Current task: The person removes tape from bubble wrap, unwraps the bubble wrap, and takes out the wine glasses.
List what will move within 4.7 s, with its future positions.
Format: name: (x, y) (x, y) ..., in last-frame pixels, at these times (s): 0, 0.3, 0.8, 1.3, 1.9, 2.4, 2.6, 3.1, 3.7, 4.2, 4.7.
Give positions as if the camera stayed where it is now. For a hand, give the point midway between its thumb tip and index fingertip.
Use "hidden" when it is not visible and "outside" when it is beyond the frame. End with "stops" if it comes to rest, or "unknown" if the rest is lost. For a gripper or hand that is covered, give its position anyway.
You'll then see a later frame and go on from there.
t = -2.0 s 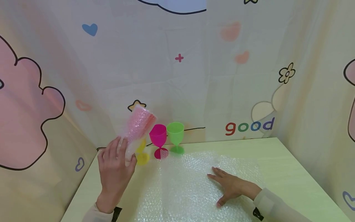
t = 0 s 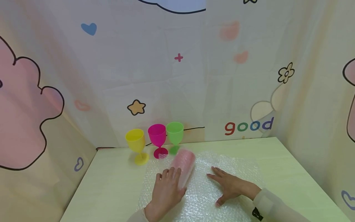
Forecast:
red plastic wine glass: (180, 171) (183, 173) (186, 175) (192, 176) (190, 177) (193, 177) stops
clear bubble wrap sheet: (181, 171) (183, 174) (187, 177) (192, 178) (191, 180) (194, 180) (195, 181) stops
left hand: (184, 174) (187, 178) (190, 185) (199, 182) (188, 174) (190, 173) (191, 173) (194, 172) (195, 176) stops

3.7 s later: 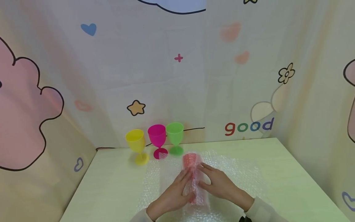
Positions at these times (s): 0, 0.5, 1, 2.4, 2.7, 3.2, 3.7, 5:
right hand: (198, 170) (197, 171) (199, 168) (202, 167) (200, 165) (205, 160) (202, 154) (207, 153)

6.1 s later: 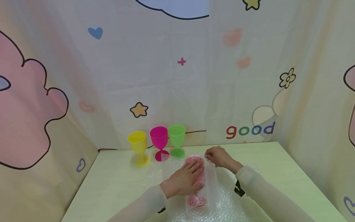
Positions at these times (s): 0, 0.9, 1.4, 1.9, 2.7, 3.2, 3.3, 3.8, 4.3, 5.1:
red plastic wine glass: (196, 181) (194, 181) (194, 182) (194, 185) (191, 185) (192, 186) (192, 185) (190, 185) (188, 185) (187, 187)
left hand: (203, 171) (200, 170) (202, 171) (204, 173) (199, 172) (204, 174) (203, 174) (198, 174) (197, 174) (192, 178)
right hand: (205, 154) (205, 153) (203, 156) (201, 157) (211, 155) (203, 155) (205, 155) (210, 151) (203, 174) (210, 190)

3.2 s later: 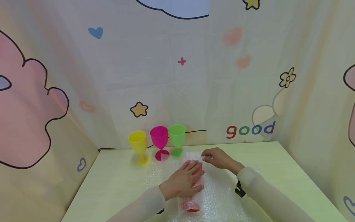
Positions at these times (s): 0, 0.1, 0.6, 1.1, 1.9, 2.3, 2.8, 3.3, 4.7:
red plastic wine glass: (192, 185) (192, 185) (189, 184) (188, 183) (188, 185) (184, 184) (182, 184) (191, 186) (191, 186)
clear bubble wrap sheet: (204, 186) (204, 186) (204, 186) (203, 186) (202, 187) (199, 187) (194, 187) (191, 188) (189, 188)
left hand: (204, 174) (203, 174) (198, 173) (197, 173) (192, 177) (184, 177) (174, 180) (167, 183) (169, 186)
right hand: (203, 155) (205, 155) (210, 150) (203, 173) (210, 189) (210, 189) unknown

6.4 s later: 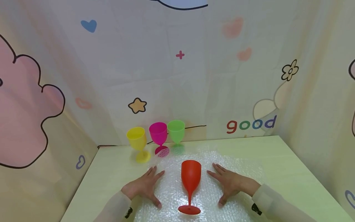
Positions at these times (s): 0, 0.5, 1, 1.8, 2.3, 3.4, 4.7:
red plastic wine glass: (191, 185) (191, 185) (191, 185) (192, 186) (191, 184) (184, 171) (153, 153)
left hand: (166, 182) (174, 170) (185, 184) (193, 196) (193, 195) (189, 182) (162, 162)

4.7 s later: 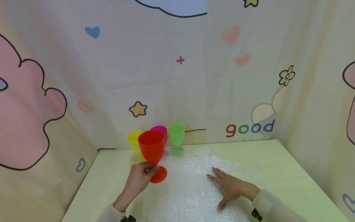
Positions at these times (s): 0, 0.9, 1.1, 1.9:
red plastic wine glass: (154, 155) (132, 155) (130, 157) (126, 162)
left hand: (162, 164) (143, 162) (141, 162) (136, 166)

